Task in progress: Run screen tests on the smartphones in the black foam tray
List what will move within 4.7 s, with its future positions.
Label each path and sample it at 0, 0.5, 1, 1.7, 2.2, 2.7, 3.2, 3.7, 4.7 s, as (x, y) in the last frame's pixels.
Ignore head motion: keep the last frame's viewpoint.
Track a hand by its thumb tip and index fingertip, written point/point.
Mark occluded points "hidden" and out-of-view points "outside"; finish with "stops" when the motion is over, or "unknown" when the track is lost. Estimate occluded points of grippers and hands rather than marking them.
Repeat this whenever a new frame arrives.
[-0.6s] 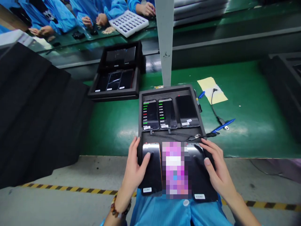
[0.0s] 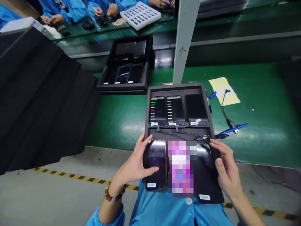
smartphone with orange edge: (206, 172) (206, 172) (206, 172) (209, 180) (213, 183) (218, 187) (209, 177) stops
left hand: (122, 169)/(116, 139) (121, 169)/(116, 140) (108, 153)/(107, 139) (108, 144)/(111, 137) (108, 144)/(111, 136) (109, 143)/(111, 136) (112, 146)/(111, 136) (108, 139)/(108, 130) (111, 110)/(117, 112)
right hand: (183, 163)/(177, 149) (184, 165)/(177, 151) (188, 192)/(176, 175) (162, 183)/(178, 162) (162, 182)/(186, 162) (172, 186)/(184, 164) (183, 178)/(176, 161) (180, 151)/(173, 135) (153, 117)/(144, 112)

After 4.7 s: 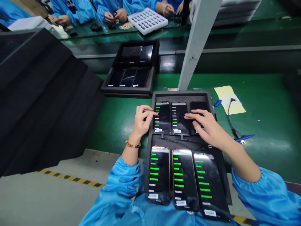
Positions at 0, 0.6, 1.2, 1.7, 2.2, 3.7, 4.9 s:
black USB adapter cables: (192, 142) (174, 139) (175, 143) (198, 147) (268, 113) (249, 109) (249, 109)
blue pen: (243, 138) (243, 138) (243, 138) (243, 138) (243, 138) (268, 174) (234, 128)
left hand: (117, 115)/(122, 117) (129, 139)/(125, 149) (130, 138)/(128, 146) (161, 150)/(159, 145) (116, 124)/(118, 122) (111, 131)/(113, 125) (112, 160)/(115, 152)
right hand: (160, 126)/(150, 119) (144, 141)/(152, 146) (145, 143)/(149, 148) (167, 155)/(164, 151) (226, 96)/(223, 96) (216, 166)/(219, 162) (198, 200)/(193, 182)

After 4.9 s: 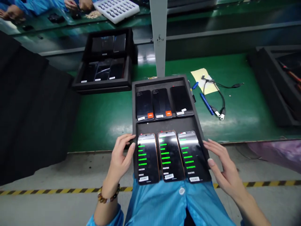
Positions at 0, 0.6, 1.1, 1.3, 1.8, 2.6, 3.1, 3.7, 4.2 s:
left hand: (97, 148)/(99, 141) (102, 161)/(110, 155) (99, 163)/(102, 150) (101, 165)/(101, 149) (103, 164)/(104, 149) (108, 152)/(112, 141) (119, 138)/(122, 137) (115, 135)/(120, 138) (112, 138)/(116, 132)
right hand: (176, 165)/(170, 151) (172, 162)/(162, 151) (161, 181)/(146, 176) (160, 182)/(145, 175) (171, 168)/(159, 159) (157, 149)/(149, 138) (141, 137)/(136, 135) (144, 139)/(136, 129) (143, 142)/(138, 129)

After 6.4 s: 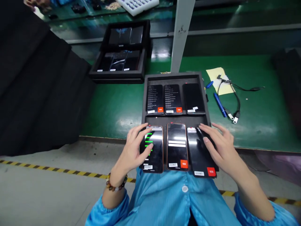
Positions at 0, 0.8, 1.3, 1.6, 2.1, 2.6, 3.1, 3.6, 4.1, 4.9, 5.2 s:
smartphone with orange edge: (201, 151) (201, 151) (201, 151) (201, 151) (201, 151) (201, 151) (201, 151) (201, 151) (201, 151) (199, 151) (202, 157)
smartphone with orange edge: (153, 149) (153, 149) (153, 149) (153, 149) (153, 149) (153, 149) (153, 149) (153, 149) (153, 149) (156, 153) (158, 157)
left hand: (115, 147)/(117, 133) (134, 135)/(135, 123) (128, 127)/(133, 122) (128, 127)/(133, 123) (128, 126)/(133, 123) (127, 127)/(132, 123) (129, 128)/(133, 126) (130, 128)/(132, 126) (124, 127)/(123, 131) (126, 139)/(126, 128) (126, 140)/(126, 128)
right hand: (172, 144)/(166, 131) (147, 141)/(146, 126) (149, 137)/(146, 129) (146, 146)/(144, 128) (145, 149)/(144, 127) (143, 152)/(144, 125) (144, 148)/(141, 127) (140, 164)/(137, 131) (142, 148)/(139, 128) (158, 151)/(171, 135) (158, 149)/(171, 134)

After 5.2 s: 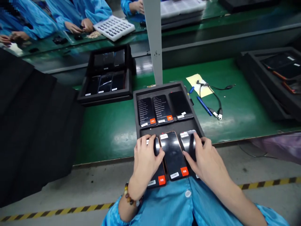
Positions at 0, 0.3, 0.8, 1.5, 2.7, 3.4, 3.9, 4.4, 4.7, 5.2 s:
left hand: (123, 151)/(121, 140) (124, 150)/(121, 141) (124, 151)/(122, 141) (118, 145)/(120, 140) (122, 149)/(121, 143) (104, 145)/(106, 139) (103, 146)/(102, 135) (104, 161)/(109, 153) (109, 166)/(114, 157) (128, 160)/(136, 148)
right hand: (154, 153)/(161, 136) (153, 151)/(162, 133) (153, 151)/(162, 134) (149, 154)/(155, 137) (130, 154)/(140, 133) (157, 147)/(162, 131) (174, 152)/(171, 137) (180, 165)/(169, 150) (176, 159)/(164, 146) (181, 162)/(167, 149)

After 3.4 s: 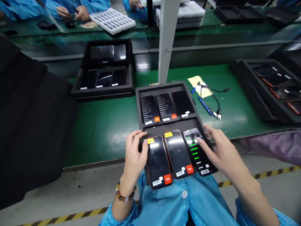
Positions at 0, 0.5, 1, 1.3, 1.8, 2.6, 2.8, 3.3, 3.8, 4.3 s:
left hand: (110, 144)/(112, 137) (109, 144)/(107, 134) (111, 160)/(115, 152) (115, 165)/(121, 155) (135, 159)/(142, 146) (127, 162)/(134, 152) (135, 162)/(142, 151) (120, 166)/(127, 158) (129, 169)/(136, 158) (127, 163)/(132, 150)
right hand: (164, 144)/(168, 129) (179, 149)/(174, 136) (186, 161)/(175, 147) (181, 156)/(169, 144) (186, 159)/(173, 147) (181, 156)/(168, 147) (178, 150)/(166, 141) (189, 163)/(176, 155) (189, 168)/(176, 160) (185, 169)/(172, 160)

